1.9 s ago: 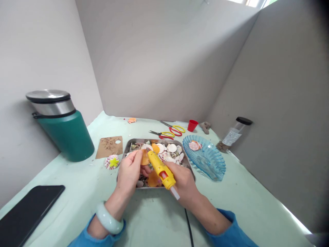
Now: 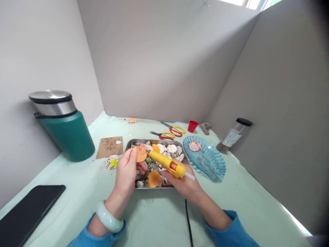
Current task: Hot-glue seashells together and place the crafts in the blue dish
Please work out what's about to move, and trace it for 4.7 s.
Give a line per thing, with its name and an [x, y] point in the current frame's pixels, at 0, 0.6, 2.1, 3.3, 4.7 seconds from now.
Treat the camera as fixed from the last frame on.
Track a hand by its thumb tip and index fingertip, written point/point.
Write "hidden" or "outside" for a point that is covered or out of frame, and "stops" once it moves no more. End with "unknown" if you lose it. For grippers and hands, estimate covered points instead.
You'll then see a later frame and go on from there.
yellow hot glue gun: [168, 164] [169, 164] [179, 147] [175, 150] [175, 151]
orange scallop shell piece: [141, 154] [143, 155] [152, 158] [152, 164] [152, 165]
left hand: [139, 149]/[142, 152] [142, 150]/[145, 154] [155, 156]/[155, 155] [151, 153]/[151, 156] [159, 159]/[157, 161]
right hand: [164, 172]/[167, 173] [164, 171]/[168, 173] [165, 153]/[168, 151] [163, 157]/[163, 156] [163, 158]/[163, 159]

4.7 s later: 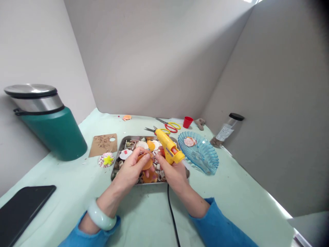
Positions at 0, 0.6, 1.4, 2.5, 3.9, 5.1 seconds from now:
yellow hot glue gun: [170, 147] [169, 147] [174, 152] [165, 160] [158, 167] [165, 159]
orange scallop shell piece: [146, 161] [146, 161] [135, 153] [134, 152] [137, 151] [139, 152]
left hand: [152, 154]/[151, 157] [152, 154]/[150, 158] [144, 149]/[142, 149] [145, 151]/[141, 152] [144, 149]/[146, 146] [141, 150]/[143, 150]
right hand: [158, 154]/[157, 155] [158, 156]/[157, 153] [162, 159]/[162, 158] [158, 168]/[159, 164] [157, 172]/[156, 167] [158, 167]/[158, 163]

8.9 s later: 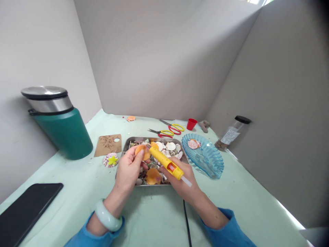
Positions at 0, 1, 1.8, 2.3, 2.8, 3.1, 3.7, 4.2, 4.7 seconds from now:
yellow hot glue gun: [167, 163] [167, 162] [167, 163] [167, 162] [166, 163] [169, 162] [178, 149] [177, 151] [178, 152]
orange scallop shell piece: [143, 152] [138, 149] [140, 151] [142, 151] [143, 152] [142, 151] [152, 159] [152, 163] [152, 163]
left hand: [146, 151]/[147, 147] [140, 147]/[141, 145] [143, 149]/[143, 146] [145, 149]/[144, 146] [146, 150]/[147, 146] [145, 149]/[145, 147] [158, 156]/[155, 155] [153, 152]/[152, 155] [152, 153]/[153, 156]
right hand: [164, 169]/[164, 168] [163, 170]/[165, 169] [164, 169]/[164, 169] [164, 169]/[164, 168] [165, 170]/[163, 167] [164, 168]/[165, 165] [164, 155]/[168, 154] [164, 157]/[165, 156] [164, 158]/[164, 157]

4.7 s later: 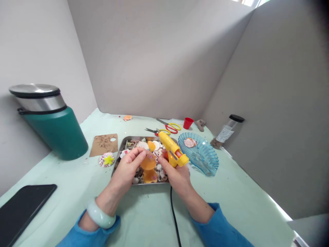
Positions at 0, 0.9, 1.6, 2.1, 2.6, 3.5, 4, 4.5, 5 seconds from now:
left hand: [147, 152]/[149, 155] [155, 157]/[153, 157] [153, 155]/[149, 155] [154, 156]/[150, 157] [155, 157]/[150, 157] [156, 160]/[154, 159] [155, 159]/[153, 161] [155, 159]/[153, 161] [152, 154]/[152, 161]

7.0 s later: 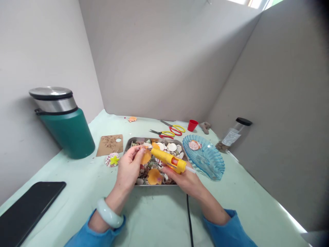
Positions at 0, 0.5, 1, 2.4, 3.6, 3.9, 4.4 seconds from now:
left hand: [147, 148]/[146, 147] [145, 147]/[146, 147] [147, 149]/[147, 150] [148, 152]/[146, 154] stops

